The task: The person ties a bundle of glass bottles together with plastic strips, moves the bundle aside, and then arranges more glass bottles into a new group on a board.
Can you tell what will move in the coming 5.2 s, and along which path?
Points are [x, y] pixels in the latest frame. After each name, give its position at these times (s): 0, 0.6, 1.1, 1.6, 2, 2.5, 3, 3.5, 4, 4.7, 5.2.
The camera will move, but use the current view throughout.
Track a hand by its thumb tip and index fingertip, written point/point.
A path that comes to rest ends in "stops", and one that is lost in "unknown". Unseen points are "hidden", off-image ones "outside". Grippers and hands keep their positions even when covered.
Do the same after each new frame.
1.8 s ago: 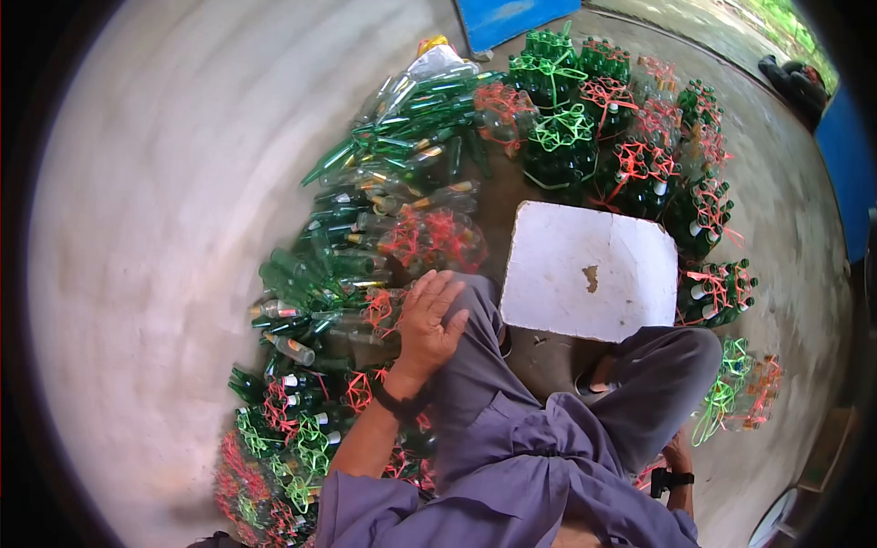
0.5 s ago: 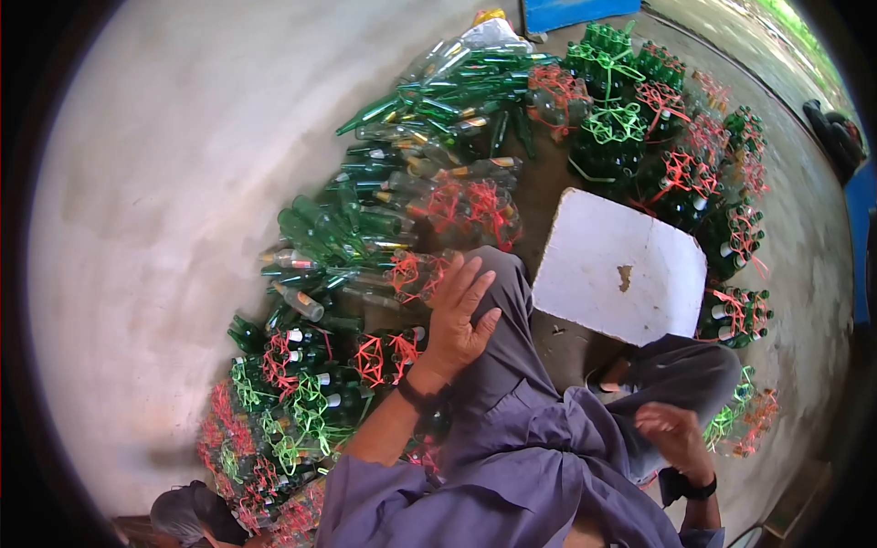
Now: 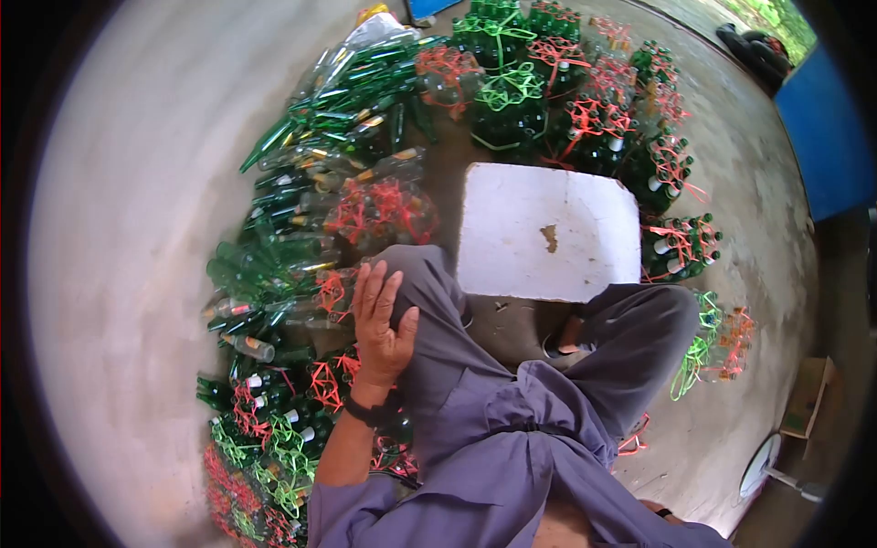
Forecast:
green glass bottle: hidden hidden hidden hidden [261, 240] [267, 232] [271, 234] [277, 230] [308, 215] [568, 204] [609, 193]
left hand: [413, 308]/[400, 274] [412, 308]/[398, 274] [408, 308]/[394, 276] [372, 302]/[354, 275] [285, 277]/[288, 274] [280, 254]/[280, 259] [273, 257]/[278, 260] [262, 250]/[266, 254] [269, 219]/[269, 218] [563, 217]/[560, 200] [533, 163]/[530, 153]
right hand: [619, 503]/[613, 501] [647, 453]/[643, 428] [594, 234]/[589, 204] [494, 294]/[483, 268] [555, 280]/[554, 266] [551, 269]/[553, 258] [548, 272]/[549, 256] [547, 276]/[548, 259] [543, 280]/[552, 270] [546, 236]/[553, 210] [595, 211]/[605, 202]

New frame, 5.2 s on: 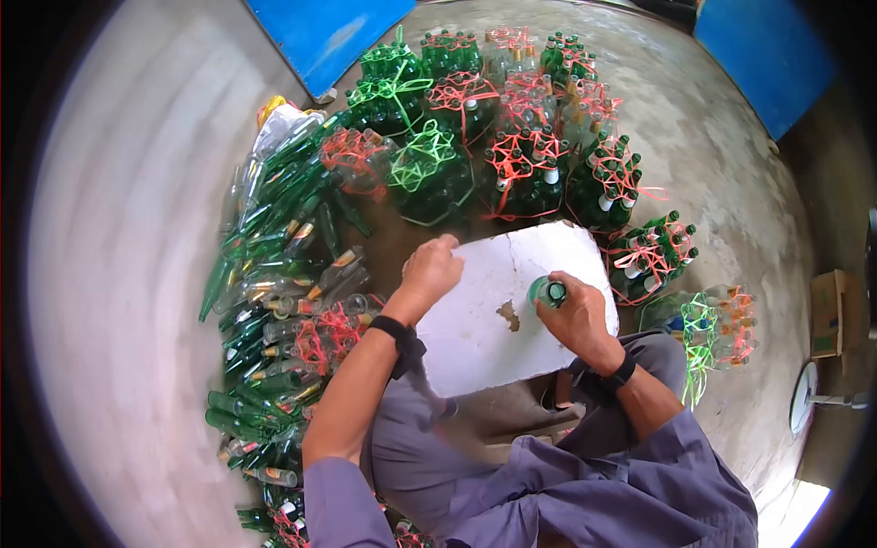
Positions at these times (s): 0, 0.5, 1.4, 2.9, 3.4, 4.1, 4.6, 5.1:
green glass bottle: [545, 292] [555, 276] [553, 287] [543, 263] stops
green glass bottle: hidden hidden [432, 223] [500, 276] [511, 260] [513, 252] [508, 263] [508, 263]
left hand: [459, 259]/[454, 245] [460, 221]/[457, 205] [426, 205]/[418, 196] [514, 278]/[498, 264] [526, 257]/[511, 246] [516, 262]/[499, 230] [457, 261]/[448, 238] [265, 350]/[274, 357]
right hand: [540, 301]/[550, 282] [549, 292]/[563, 272] [544, 294]/[555, 278] [540, 245]/[556, 246] [541, 240]/[557, 243] [551, 259]/[560, 238] [544, 315]/[563, 309] [520, 338]/[523, 316]

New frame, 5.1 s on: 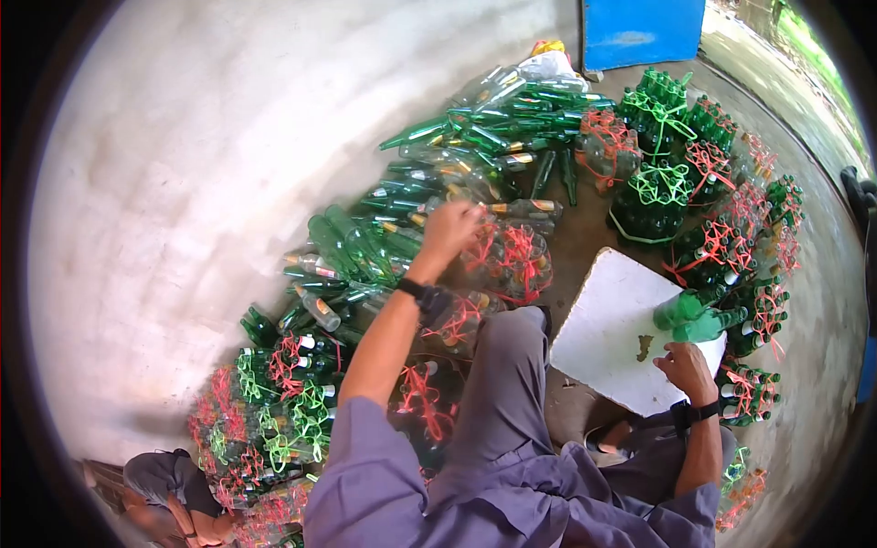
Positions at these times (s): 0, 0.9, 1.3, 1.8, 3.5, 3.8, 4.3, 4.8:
green glass bottle: [327, 240] [327, 240] [328, 236] [326, 236] [395, 279] [500, 272] [618, 343] [629, 354]
left hand: [477, 211]/[475, 223] [360, 259]/[358, 261] [363, 258]/[360, 260] [345, 265]/[344, 256] [347, 299]/[355, 305] [435, 257]/[432, 258] [619, 315]/[615, 310] [655, 360]/[651, 347]
right hand: [659, 364]/[668, 351] [649, 372]/[657, 366] [648, 377]/[655, 369] [646, 376]/[653, 369] [636, 374]/[648, 370] [638, 366]/[646, 360] [643, 361]/[662, 324] [629, 362]/[639, 342]

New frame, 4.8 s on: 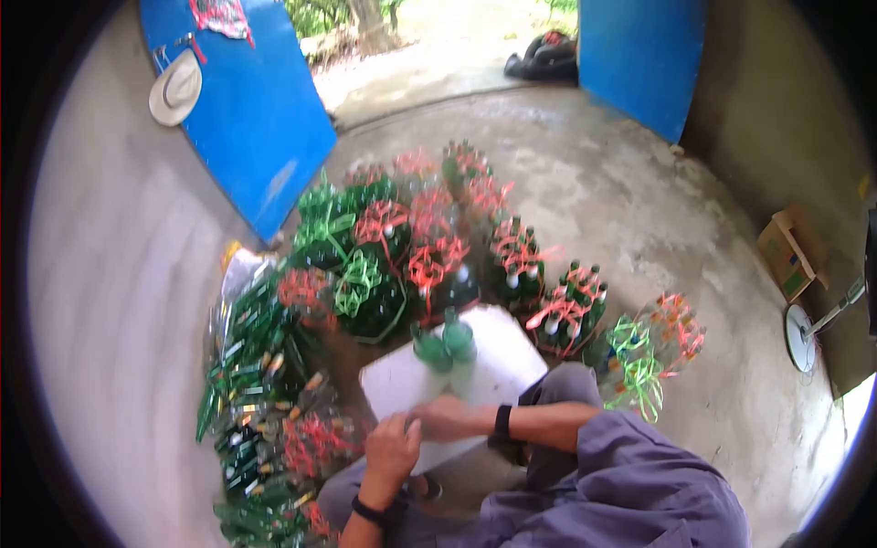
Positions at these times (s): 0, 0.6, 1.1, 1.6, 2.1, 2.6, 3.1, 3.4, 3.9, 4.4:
green glass bottle: [418, 427] [412, 415] [401, 369] stops
left hand: [417, 423]/[408, 419] [406, 411]/[396, 404] [388, 360]/[378, 353] [389, 345]/[378, 341] [390, 344]/[377, 340] [380, 367]/[363, 355] [293, 500]/[297, 500] [289, 525]/[293, 526] [264, 510]/[262, 514] [264, 505]/[264, 510]
right hand: [419, 435]/[410, 417] [421, 428]/[414, 402] [441, 428]/[440, 409] [444, 436]/[443, 423] [445, 444]/[444, 427] [446, 446]/[448, 430] [445, 454]/[443, 438] [445, 451]/[444, 437] [440, 439]/[430, 423] [444, 434]/[437, 419]

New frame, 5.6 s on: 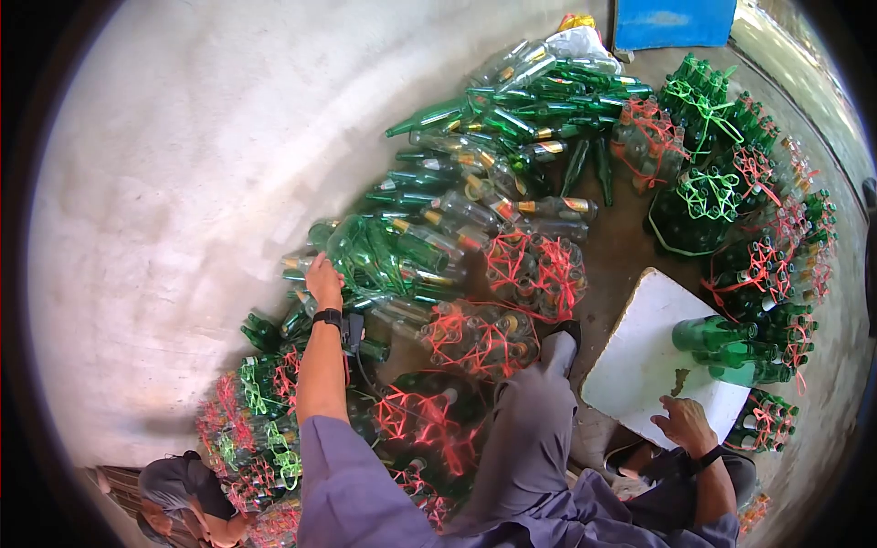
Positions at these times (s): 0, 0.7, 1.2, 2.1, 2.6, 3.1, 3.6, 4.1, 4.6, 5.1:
green glass bottle: [344, 244] [387, 285] [655, 386] [731, 424] [739, 409] [732, 402] stops
left hand: [326, 262]/[322, 252] [350, 276]/[356, 275] [661, 386]/[659, 369] [654, 430]/[657, 416] [615, 426]/[624, 414] [603, 410]/[607, 400] [640, 399]/[647, 399] [735, 410]/[736, 407] [709, 407]/[707, 402] [692, 463]/[687, 458]
right hand: [654, 421]/[665, 408] [660, 428]/[673, 416] [680, 430]/[702, 398] [739, 426]/[749, 421] [755, 410]/[760, 406] [751, 404]/[754, 403] [735, 425]/[735, 435] [583, 530]/[602, 475] [560, 516]/[575, 473] [550, 526]/[550, 496]

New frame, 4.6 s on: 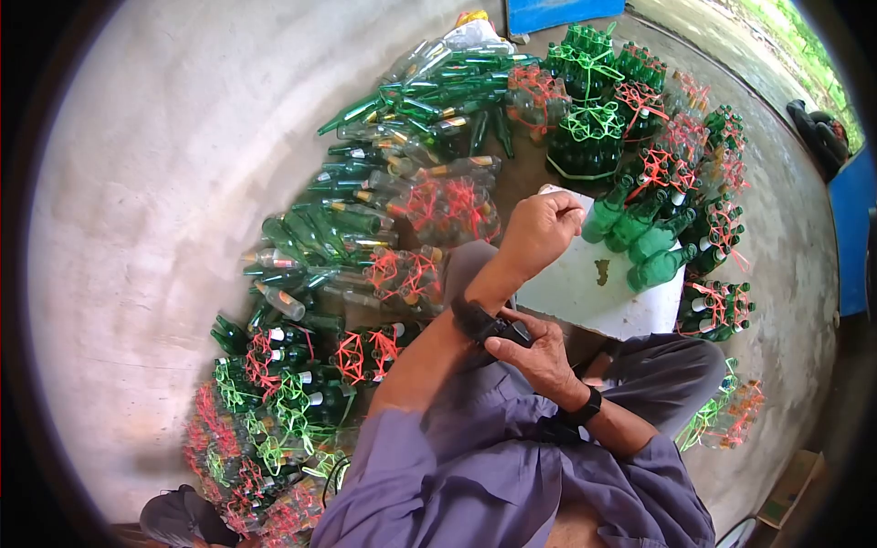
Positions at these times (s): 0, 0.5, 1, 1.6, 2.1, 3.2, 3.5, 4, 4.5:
green glass bottle: [325, 230] [325, 230] [325, 230] [325, 230] [325, 230] [326, 218] [323, 211] [317, 214] [311, 228]
left hand: [580, 213]/[582, 216] [595, 269]/[587, 266] [475, 213]/[484, 222] [351, 258]/[357, 259] [350, 270]/[352, 271] [348, 250]/[349, 245] [335, 240]/[338, 235] [310, 237]/[313, 228] [293, 256]/[298, 249]
right hand: [487, 343]/[493, 309] [484, 362]/[479, 340] [488, 356]/[481, 345] [545, 338]/[543, 332] [616, 316]/[617, 311] [588, 304]/[591, 308] [586, 307]/[588, 309] [587, 311]/[589, 312] [587, 317]/[589, 316]

